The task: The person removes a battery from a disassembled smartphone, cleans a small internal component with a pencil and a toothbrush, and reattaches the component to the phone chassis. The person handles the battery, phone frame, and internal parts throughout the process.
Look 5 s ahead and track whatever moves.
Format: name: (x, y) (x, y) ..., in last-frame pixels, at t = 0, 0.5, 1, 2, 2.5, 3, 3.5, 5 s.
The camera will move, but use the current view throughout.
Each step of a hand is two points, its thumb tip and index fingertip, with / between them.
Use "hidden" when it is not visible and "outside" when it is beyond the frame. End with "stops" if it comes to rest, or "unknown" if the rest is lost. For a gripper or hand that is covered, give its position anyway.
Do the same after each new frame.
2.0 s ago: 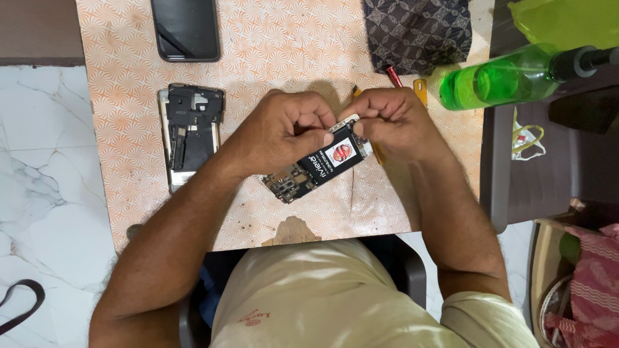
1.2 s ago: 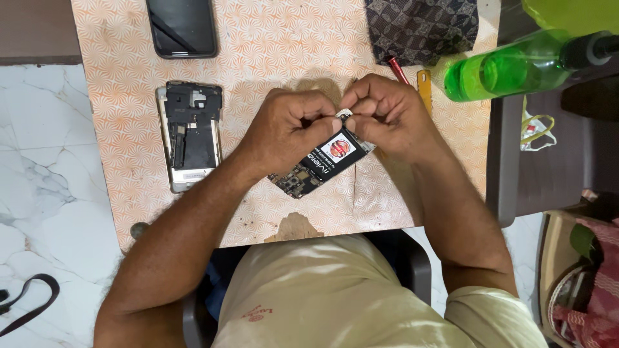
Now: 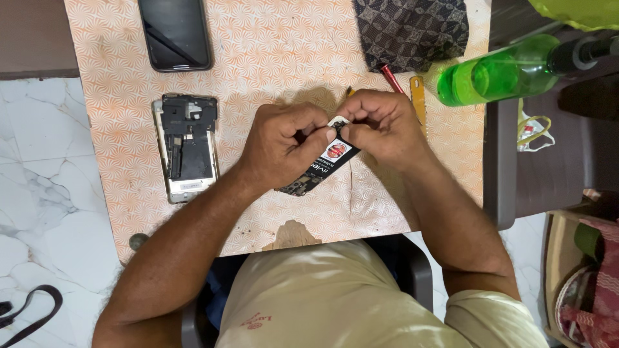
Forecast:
opened smartphone chassis with battery: (321, 159) (322, 160) (322, 160) (320, 161) (321, 162) (320, 161) (328, 146) (332, 97)
left hand: (332, 131)/(324, 135) (331, 133)/(324, 136) (332, 133)/(325, 136) (332, 133)/(324, 137) (332, 134)/(322, 136) (329, 131)/(324, 134) (321, 115)/(320, 108) (314, 147)/(323, 103)
right hand: (346, 132)/(339, 122) (347, 132)/(341, 123) (347, 132)/(341, 123) (346, 132)/(340, 125) (346, 132)/(341, 126) (343, 132)/(338, 126) (342, 132)/(342, 111) (379, 109)/(386, 88)

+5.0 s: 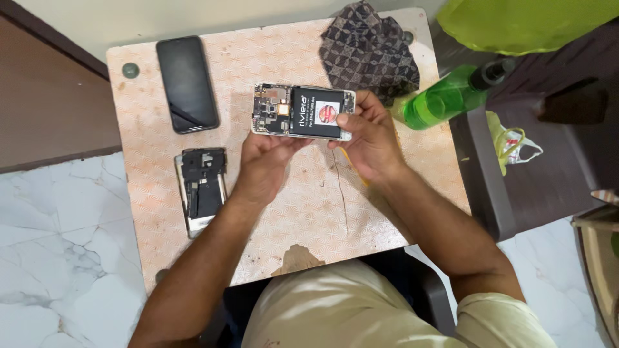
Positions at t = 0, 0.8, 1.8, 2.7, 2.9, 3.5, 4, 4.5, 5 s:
opened smartphone chassis with battery: (303, 112) (296, 127) (291, 123) (286, 123) (283, 123) (291, 121) (299, 127) (305, 127) (299, 111)
left hand: (293, 146)/(298, 118) (291, 131)/(292, 118) (288, 130)/(292, 114) (283, 131)/(288, 114) (283, 131)/(286, 113) (285, 125)/(290, 111) (303, 135)/(300, 112) (301, 141)/(294, 129) (310, 140)/(304, 128)
right hand: (341, 116)/(344, 101) (321, 166)/(325, 107) (317, 187)/(318, 124) (329, 173)/(339, 134) (378, 126)/(384, 115) (398, 147)/(400, 138) (369, 148)/(372, 141) (282, 156)/(282, 148) (202, 173)/(194, 173)

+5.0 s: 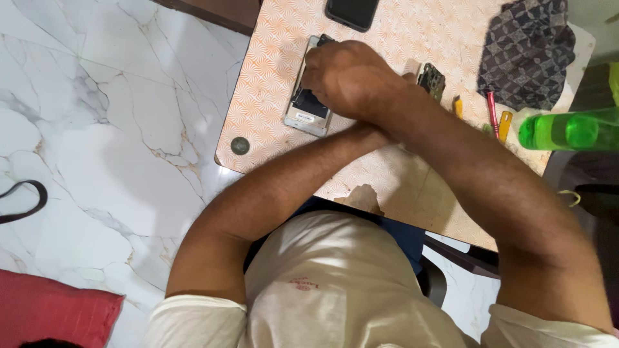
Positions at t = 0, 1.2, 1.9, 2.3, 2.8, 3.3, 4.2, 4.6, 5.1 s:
opened smartphone chassis with battery: (429, 85) (425, 107) (404, 126) stops
small black speaker module: hidden (337, 76) (466, 127) (454, 117) (448, 115) (449, 114) (442, 94) stops
left hand: (420, 118)/(417, 104) (419, 125)/(418, 97) (435, 120)/(447, 100) (439, 122)/(448, 103) (434, 120)/(444, 103) (437, 119)/(448, 102) (430, 82)/(437, 89) (425, 86)/(428, 80) (422, 79)/(426, 79)
right hand: (320, 87)/(311, 82) (328, 88)/(310, 70) (474, 139)/(495, 120) (457, 131)/(476, 115) (450, 129)/(469, 113) (448, 128)/(466, 112) (463, 107)/(448, 103) (461, 110)/(446, 104) (465, 117)/(449, 101)

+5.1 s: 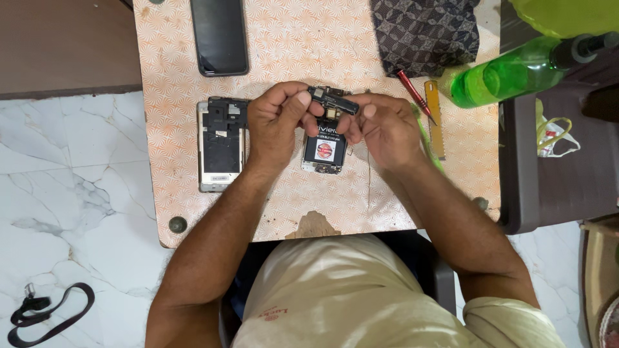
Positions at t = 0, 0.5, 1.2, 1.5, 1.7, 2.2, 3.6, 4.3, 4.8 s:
left hand: (303, 95)/(311, 90) (306, 95)/(312, 90) (312, 100)/(320, 95) (309, 100)/(317, 93) (310, 102)/(324, 96) (304, 100)/(324, 97) (304, 101)/(322, 104) (321, 115)/(321, 98) (322, 114)/(323, 97)
right hand: (368, 110)/(347, 100) (357, 113)/(347, 100) (346, 123)/(349, 98) (351, 113)/(355, 94) (352, 114)/(357, 93) (352, 116)/(357, 96) (348, 118)/(352, 99) (419, 100)/(426, 81) (405, 138)/(406, 130)

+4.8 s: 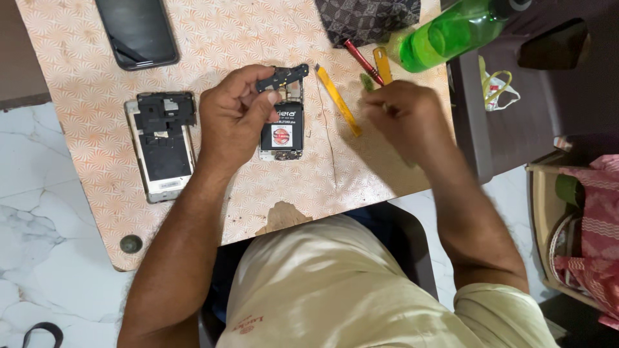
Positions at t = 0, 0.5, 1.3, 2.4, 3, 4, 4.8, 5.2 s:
slim yellow utility knife: (338, 100) (339, 92) (337, 83) (357, 102) (339, 116) stops
right hand: (367, 109)/(367, 100) (340, 99)/(347, 94) (340, 91)/(340, 75) (339, 101)/(334, 85) (313, 99)/(318, 92) (310, 102)/(312, 91) stops

